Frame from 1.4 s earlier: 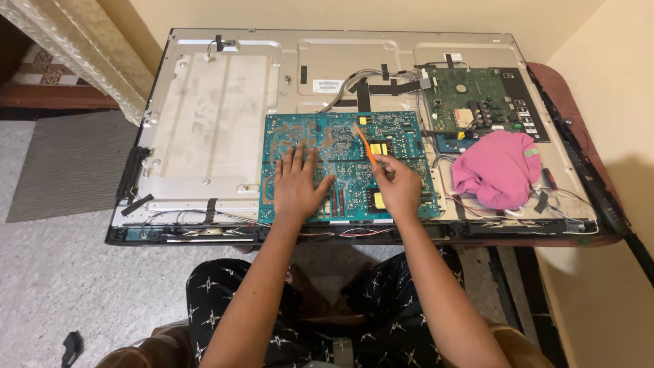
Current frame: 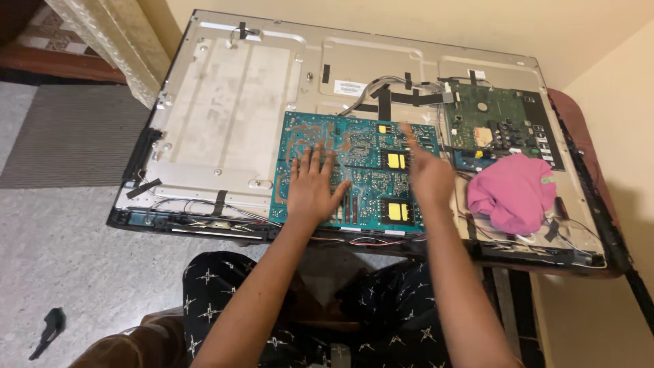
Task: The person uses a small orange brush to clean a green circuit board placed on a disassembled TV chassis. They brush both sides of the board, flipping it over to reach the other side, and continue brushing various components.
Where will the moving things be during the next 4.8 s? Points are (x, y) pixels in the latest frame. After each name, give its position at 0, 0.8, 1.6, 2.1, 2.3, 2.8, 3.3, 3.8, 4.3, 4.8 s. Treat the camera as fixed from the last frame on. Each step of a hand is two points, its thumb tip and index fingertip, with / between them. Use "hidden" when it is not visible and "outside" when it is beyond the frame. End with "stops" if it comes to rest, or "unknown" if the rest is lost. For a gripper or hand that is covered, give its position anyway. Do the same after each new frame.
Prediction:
orange toothbrush: (412, 142) (425, 148) (406, 150) (400, 162) (439, 163) (396, 158) (380, 166) (405, 171) (420, 175) (440, 185)
right hand: (418, 160)/(411, 149) (429, 164)/(425, 152) (412, 169)/(409, 161) (405, 182)/(402, 170) (441, 180)/(440, 167) (402, 176)/(400, 165) (389, 185)/(387, 173) (412, 192)/(411, 179) (426, 201)/(422, 181) (442, 205)/(442, 188)

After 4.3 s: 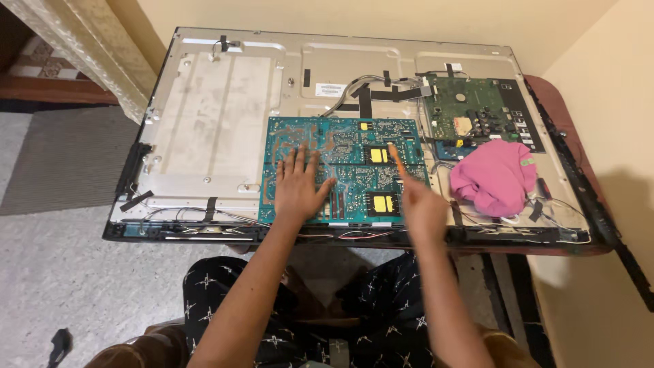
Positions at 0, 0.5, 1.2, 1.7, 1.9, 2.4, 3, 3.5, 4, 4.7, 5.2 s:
orange toothbrush: (401, 166) (420, 173) (380, 173) (399, 169) (355, 176) (389, 178) (379, 184) (395, 186) (411, 189) (394, 189) (411, 183)
right hand: (409, 190)/(402, 171) (423, 192)/(422, 176) (388, 196)/(384, 181) (404, 189)/(402, 180) (366, 196)/(362, 183) (396, 196)/(393, 181) (386, 208)/(384, 192) (402, 208)/(400, 195) (416, 212)/(416, 196) (401, 214)/(400, 199) (418, 207)/(417, 190)

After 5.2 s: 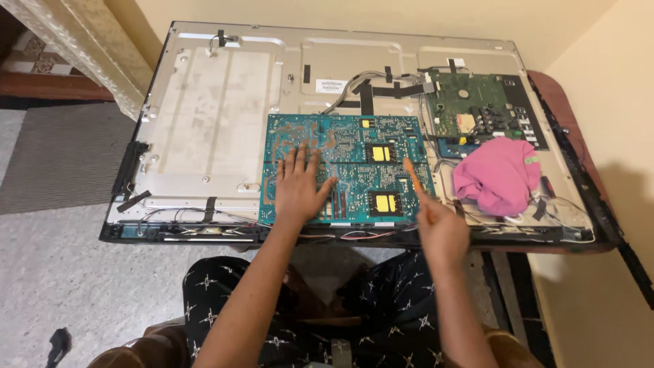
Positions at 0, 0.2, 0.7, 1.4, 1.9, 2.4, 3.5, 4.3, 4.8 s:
orange toothbrush: (416, 182) (387, 177) (368, 170) (351, 146) (387, 135) (386, 153) (395, 163) (391, 154) (410, 137)
right hand: (423, 206)/(422, 189) (397, 201)/(396, 186) (378, 191)/(373, 176) (362, 166)/(357, 152) (396, 153)/(392, 141) (393, 174)/(390, 162) (406, 189)/(401, 173) (399, 176)/(395, 163) (416, 151)/(412, 141)

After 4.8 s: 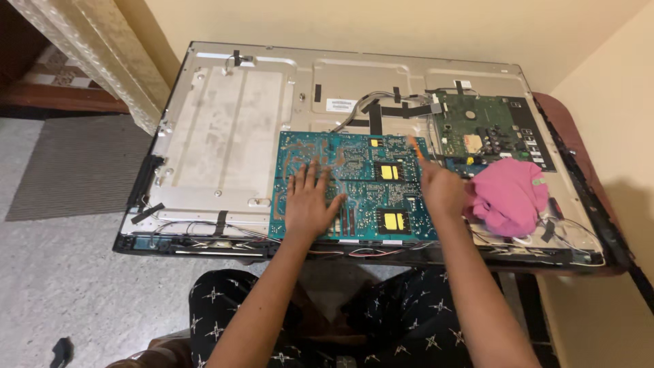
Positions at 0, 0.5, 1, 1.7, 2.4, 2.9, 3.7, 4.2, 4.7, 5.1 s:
orange toothbrush: (420, 156) (401, 155) (379, 165) (383, 175) (390, 181) (389, 189) (385, 202) (409, 206) (440, 215) (398, 220)
right hand: (426, 171)/(422, 161) (408, 169)/(401, 162) (389, 184)/(386, 177) (390, 194)/(386, 180) (398, 203)/(394, 188) (395, 211)/(388, 197) (397, 227)/(394, 213) (417, 234)/(415, 221) (445, 239)/(445, 222) (410, 248)/(407, 229)

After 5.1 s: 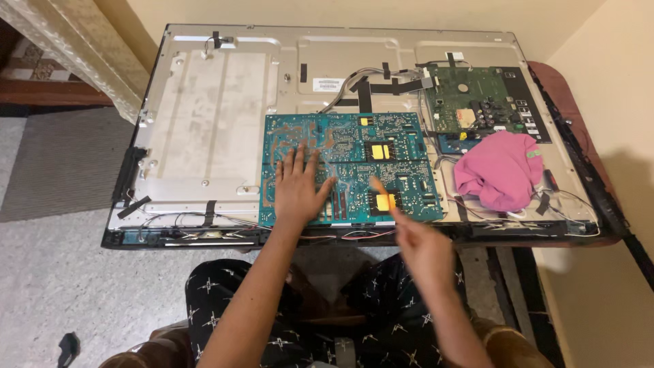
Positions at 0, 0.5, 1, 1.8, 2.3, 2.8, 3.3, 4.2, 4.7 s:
orange toothbrush: (388, 201) (394, 208) (433, 216) (460, 226) (386, 216) (361, 196) (358, 180) (371, 213) (374, 186)
right hand: (401, 229)/(398, 211) (404, 236)/(403, 220) (442, 247)/(444, 232) (485, 251)/(480, 236) (416, 235)/(404, 223) (387, 213)/(375, 200) (378, 196)/(367, 184) (388, 239)/(383, 222) (389, 208)/(382, 193)

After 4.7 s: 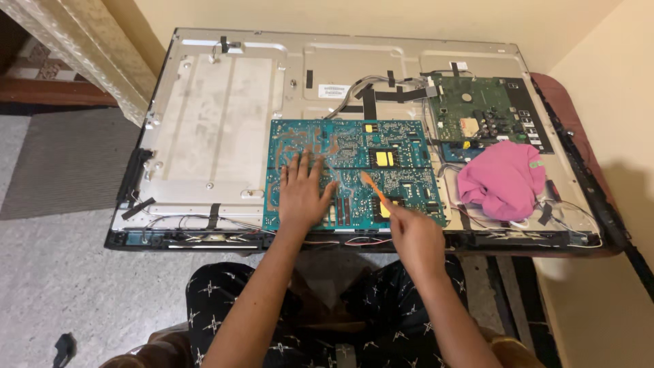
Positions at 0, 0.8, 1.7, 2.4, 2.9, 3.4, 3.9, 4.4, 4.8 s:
orange toothbrush: (379, 193) (374, 200) (354, 189) (358, 161) (352, 168) (367, 136) (327, 144) (322, 135) (290, 137)
left hand: (335, 181)/(319, 154) (336, 182)/(320, 156) (327, 179)/(321, 158) (334, 184)/(322, 158) (333, 181)/(320, 155) (334, 182)/(321, 156) (326, 171)/(323, 157) (316, 156)/(313, 137) (279, 153)/(285, 141)
right hand: (394, 215)/(387, 201) (386, 223)/(380, 211) (369, 209)/(362, 199) (369, 174)/(363, 168) (360, 191)/(356, 178) (375, 154)/(368, 144) (327, 161)/(326, 146) (351, 161)/(358, 146) (344, 170)/(351, 152)

